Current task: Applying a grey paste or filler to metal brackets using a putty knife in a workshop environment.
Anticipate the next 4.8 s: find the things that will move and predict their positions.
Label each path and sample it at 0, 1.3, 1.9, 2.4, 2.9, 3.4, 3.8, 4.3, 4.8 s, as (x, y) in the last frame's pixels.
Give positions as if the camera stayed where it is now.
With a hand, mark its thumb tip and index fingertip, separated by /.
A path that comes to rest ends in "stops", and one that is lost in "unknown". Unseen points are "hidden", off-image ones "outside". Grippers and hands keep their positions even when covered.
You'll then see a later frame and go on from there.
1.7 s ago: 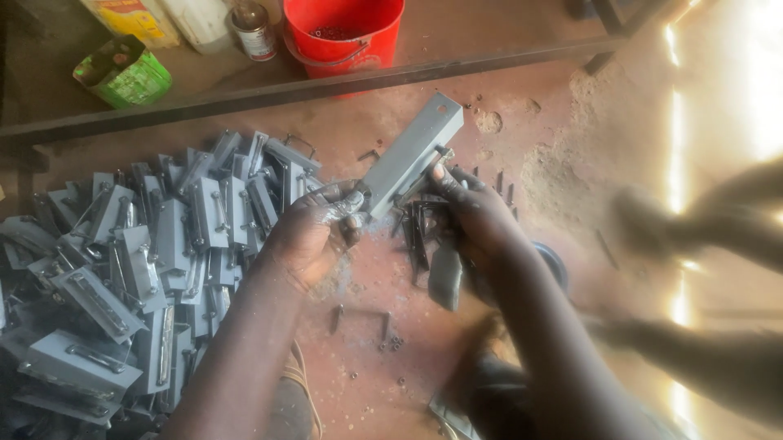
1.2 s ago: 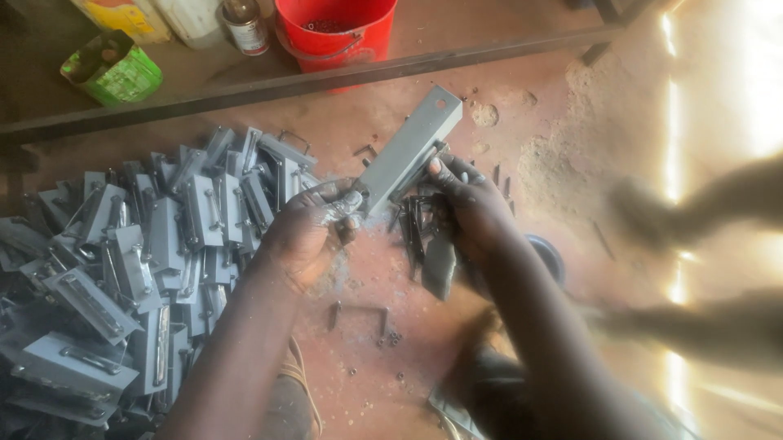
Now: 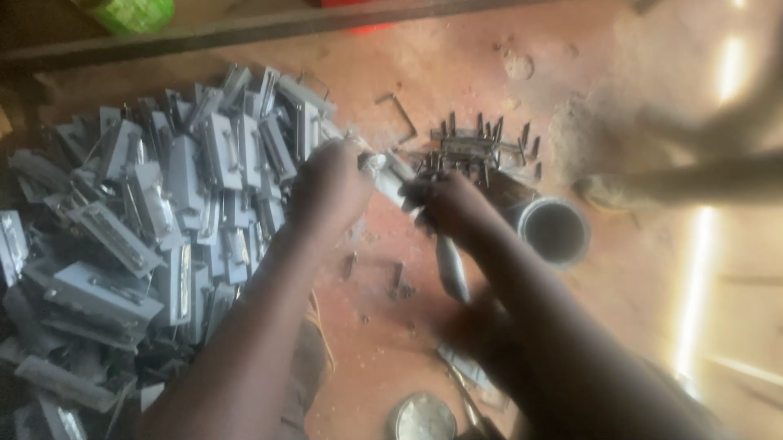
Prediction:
grey-coated paint brush: (450, 259) (412, 246) (410, 252) (457, 263) (452, 212) (393, 199) (392, 192) (428, 177) (402, 195)
grey metal angle bracket: (385, 175) (408, 137) (396, 142) (366, 151) (346, 219) (341, 234) (344, 229) (344, 220) (346, 212)
left hand: (363, 169)/(369, 162) (409, 142)/(406, 184) (414, 153)/(401, 185) (369, 142)/(368, 200) (339, 211)/(307, 233) (360, 208)/(320, 225) (364, 209)/(317, 222) (364, 203)/(314, 211) (368, 188)/(322, 204)
right hand: (408, 192)/(409, 196) (418, 160)/(409, 164) (407, 172)/(399, 175) (419, 200)/(395, 201) (452, 167)/(457, 177) (398, 189)/(398, 185) (400, 186)/(396, 179) (440, 151)/(434, 164) (417, 161)/(418, 174)

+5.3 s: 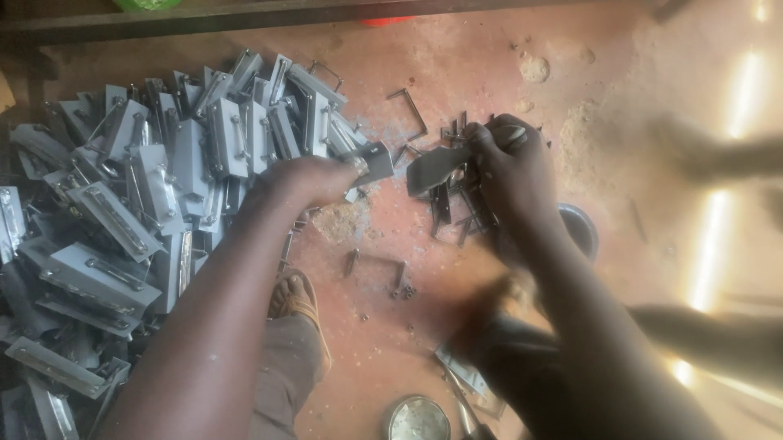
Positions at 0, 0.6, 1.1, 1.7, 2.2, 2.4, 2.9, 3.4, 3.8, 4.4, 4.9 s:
grey-coated paint brush: (453, 161) (512, 99) (509, 97) (464, 121) (480, 135) (476, 143) (437, 274) (465, 248) (503, 211) (492, 208) (477, 218)
grey metal angle bracket: (365, 167) (392, 123) (363, 93) (335, 56) (318, 59) (331, 76) (350, 124) (373, 131) (391, 113) (399, 113) (391, 127)
U-shaped metal handle: (378, 259) (378, 259) (378, 259) (378, 259) (378, 259) (378, 259) (378, 259) (379, 247) (471, 90) (480, 69) (432, 99)
left hand: (349, 162)/(323, 188) (378, 138)/(392, 124) (365, 149)/(312, 76) (359, 121)/(282, 46) (343, 121)/(272, 51) (354, 130)/(271, 52) (333, 179)/(306, 105) (350, 180)/(336, 109) (386, 171)/(356, 101) (386, 168)/(371, 104) (374, 173)/(363, 110)
right hand: (473, 131)/(472, 142) (570, 70)/(540, 97) (573, 73)/(548, 98) (503, 88)/(495, 121) (514, 95)/(507, 123) (462, 132)/(457, 149) (397, 256)/(402, 258) (391, 250)/(396, 258) (476, 110)/(478, 132) (473, 95)/(468, 132) (439, 125)/(440, 147)

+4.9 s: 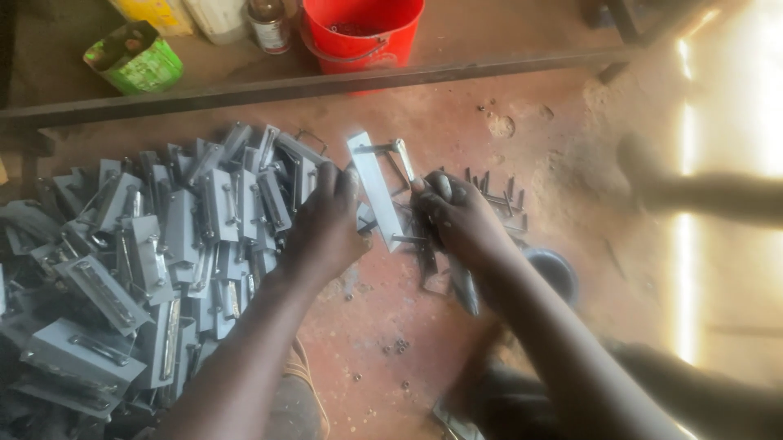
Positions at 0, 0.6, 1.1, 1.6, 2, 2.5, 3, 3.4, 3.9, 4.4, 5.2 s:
grey-coated paint brush: (460, 271) (469, 270) (489, 264) (478, 270) (481, 271) (483, 292) (403, 359) (468, 355) (536, 352) hidden hidden
grey metal angle bracket: (376, 192) (381, 197) (388, 203) (397, 200) (407, 203) (398, 236) (354, 312) (385, 281) hidden hidden hidden
U-shaped metal handle: (410, 175) (412, 175) (422, 180) (401, 194) (411, 200) (399, 234) (343, 308) (374, 278) hidden hidden hidden
left hand: (362, 234)/(350, 178) (368, 242)/(356, 184) (376, 247)/(360, 194) (385, 251)/(367, 194) (389, 255)/(377, 197) (368, 227)/(364, 209) (493, 314)/(495, 302) (455, 259)/(455, 264) (422, 251)/(418, 240) (423, 271)/(418, 259) (397, 260)/(392, 253)
right hand: (419, 189)/(421, 208) (420, 202)/(420, 199) (436, 201)/(424, 189) (422, 203)/(414, 195) (429, 232)/(408, 203) (424, 246)/(423, 237) (383, 280)/(377, 274) (426, 328)/(415, 323) (516, 356)/(501, 354) (561, 366)/(546, 371) (439, 262)/(445, 262)

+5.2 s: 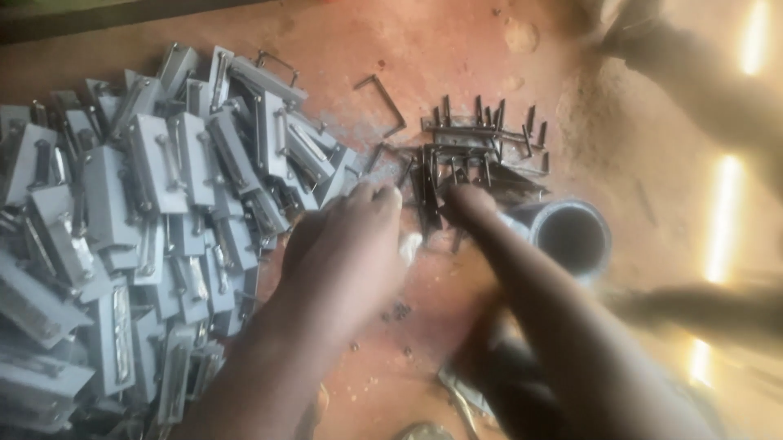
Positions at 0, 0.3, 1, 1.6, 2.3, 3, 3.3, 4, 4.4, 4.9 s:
grey-coated paint brush: hidden (475, 245) (433, 294) (394, 272) (381, 256) (580, 216) (585, 240) (584, 241) (633, 220) (575, 103)
metal angle bracket with holes: (427, 196) (429, 192) (411, 232) (416, 185) (421, 117) (388, 120) (406, 165) (397, 177) (394, 167) (363, 190)
left hand: (399, 242)/(391, 229) (405, 255)/(389, 238) (367, 223)/(370, 209) (347, 212)/(354, 185) (376, 160)/(362, 157) (329, 113)/(330, 105) (352, 162)/(333, 139) (354, 169)/(328, 155) (326, 182)/(320, 159) (277, 198)/(287, 178)
right hand: (447, 213)/(455, 213) (426, 204)/(437, 206) (411, 249)/(407, 246) (411, 193)/(418, 190) (393, 139)/(407, 138) (567, 153)/(569, 186) (590, 239)/(591, 235) (595, 247)/(590, 237) (669, 220)/(652, 212) (596, 145)/(593, 148)

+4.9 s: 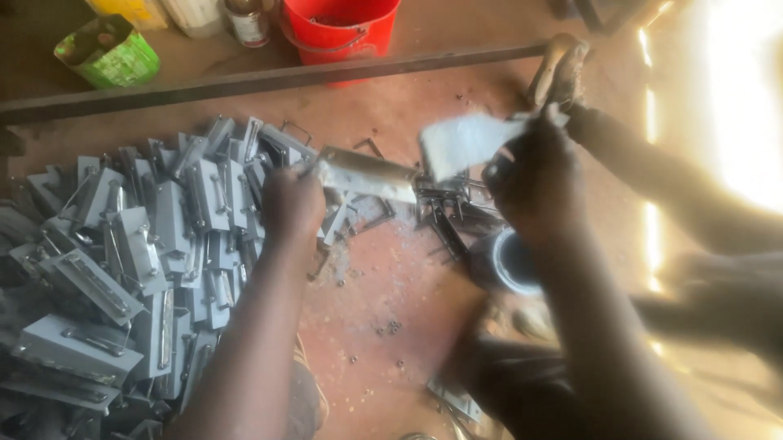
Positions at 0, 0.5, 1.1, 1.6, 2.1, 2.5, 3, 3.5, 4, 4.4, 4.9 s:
grey-coated paint brush: (483, 137) (420, 151) (406, 151) (476, 137) (482, 135) (479, 132) (388, 158) (398, 135) (397, 129) (400, 132) (472, 93)
metal angle bracket with holes: (367, 176) (361, 148) (368, 156) (372, 152) (365, 152) (364, 152) (355, 161) (372, 163) (374, 162) (373, 157) (351, 135)
left hand: (316, 184)/(318, 180) (318, 171)/(322, 168) (329, 175)/(328, 175) (322, 160)/(320, 159) (311, 160)/(312, 162) (312, 158)/(309, 157) (314, 170)/(312, 166) (332, 170)/(334, 170) (330, 172)/(331, 173) (324, 175)/(327, 173) (302, 169)/(303, 160)
right hand: (497, 158)/(498, 162) (447, 128)/(443, 141) (435, 120)/(436, 138) (493, 107)/(491, 123) (503, 106)/(502, 121) (495, 103)/(496, 118) (415, 170)/(404, 161) (402, 144)/(402, 137) (404, 131)/(405, 125) (411, 128)/(413, 120) (493, 89)/(487, 95)

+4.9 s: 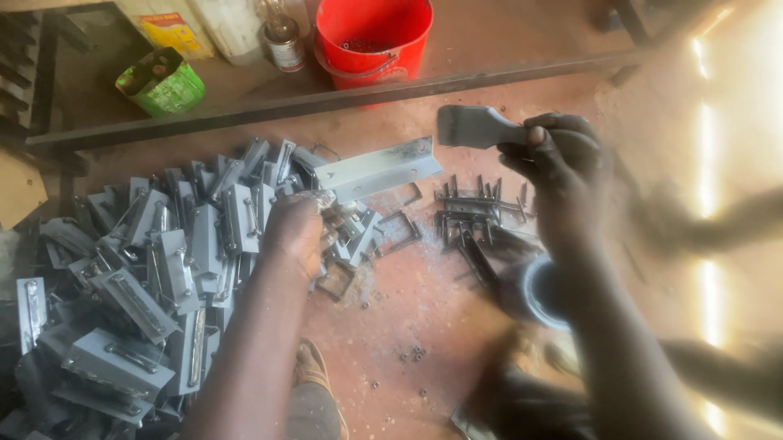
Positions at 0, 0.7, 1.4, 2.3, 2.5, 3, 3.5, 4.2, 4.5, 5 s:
grey-coated paint brush: (502, 131) (488, 148) (502, 144) (474, 145) (465, 160) (482, 155) (469, 189) (466, 169) (464, 170) (443, 184)
metal angle bracket with holes: (377, 170) (386, 183) (381, 183) (394, 198) (405, 209) (408, 224) (410, 218) (408, 207) (412, 209) (411, 202)
left hand: (327, 205)/(329, 193) (335, 212)/(341, 199) (328, 215)/(337, 204) (342, 208)/(344, 194) (354, 205)/(349, 195) (363, 233)/(369, 213) (367, 220)/(370, 207) (341, 221)/(355, 196) (345, 216)/(363, 196) (350, 209)/(369, 191)
right hand: (524, 129)/(518, 132) (512, 138)/(513, 134) (517, 137)/(518, 143) (518, 129)/(515, 136) (505, 133)/(500, 147) (519, 134)/(514, 147) (483, 151)/(485, 164) (496, 140)/(492, 154) (494, 137)/(491, 150) (475, 148)/(473, 162)

